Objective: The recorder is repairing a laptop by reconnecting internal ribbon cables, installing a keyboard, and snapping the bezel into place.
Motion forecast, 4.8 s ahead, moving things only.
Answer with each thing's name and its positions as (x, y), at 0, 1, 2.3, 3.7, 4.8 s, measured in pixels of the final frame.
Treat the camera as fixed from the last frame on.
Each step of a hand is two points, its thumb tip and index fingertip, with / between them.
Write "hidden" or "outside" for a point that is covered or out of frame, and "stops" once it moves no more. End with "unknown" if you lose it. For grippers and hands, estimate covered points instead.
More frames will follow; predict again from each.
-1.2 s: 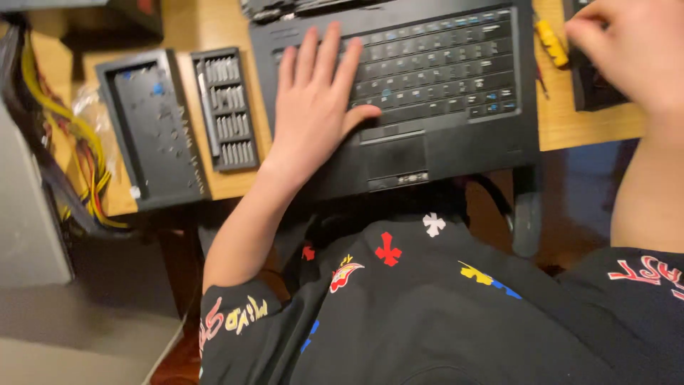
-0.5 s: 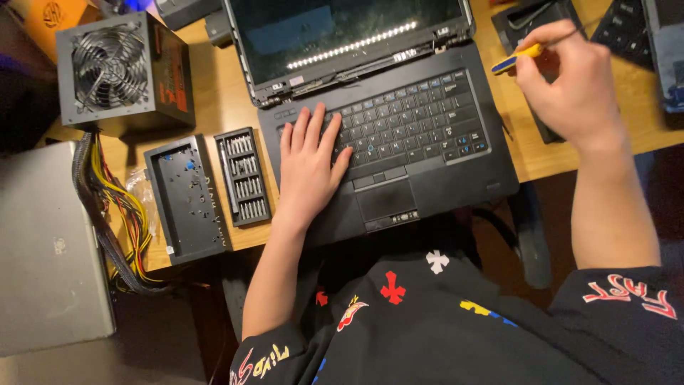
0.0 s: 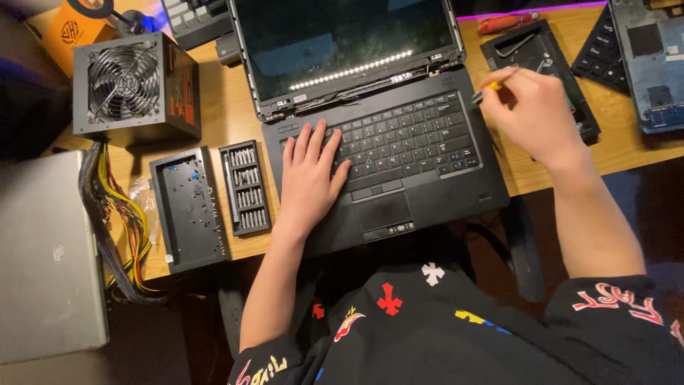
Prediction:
yellow and blue screwdriver: (497, 84) (510, 133) (409, 72) (232, 113) hidden
left hand: (347, 163)/(335, 131) (414, 233)/(428, 205) (400, 231)/(425, 204) (396, 231)/(414, 204) (396, 232)/(411, 205)
right hand: (484, 92)/(487, 89) (498, 137)/(497, 131) (411, 71)/(410, 61) (230, 131)/(227, 125) unknown

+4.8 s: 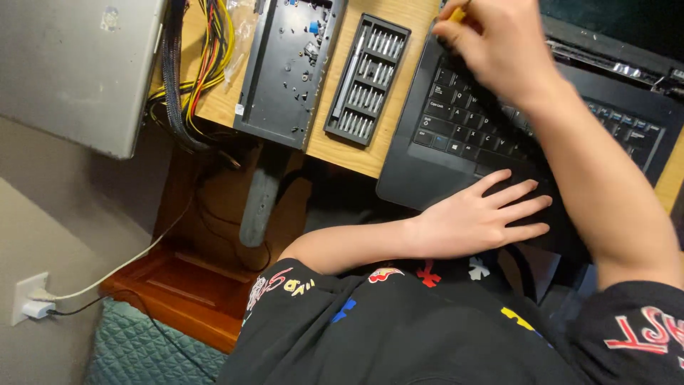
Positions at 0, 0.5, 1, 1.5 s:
yellow and blue screwdriver: hidden (439, 66) (422, 106) (452, 90)
left hand: (501, 235)/(543, 223) (505, 235)/(547, 223) (506, 234)/(545, 221) (501, 229)/(539, 206)

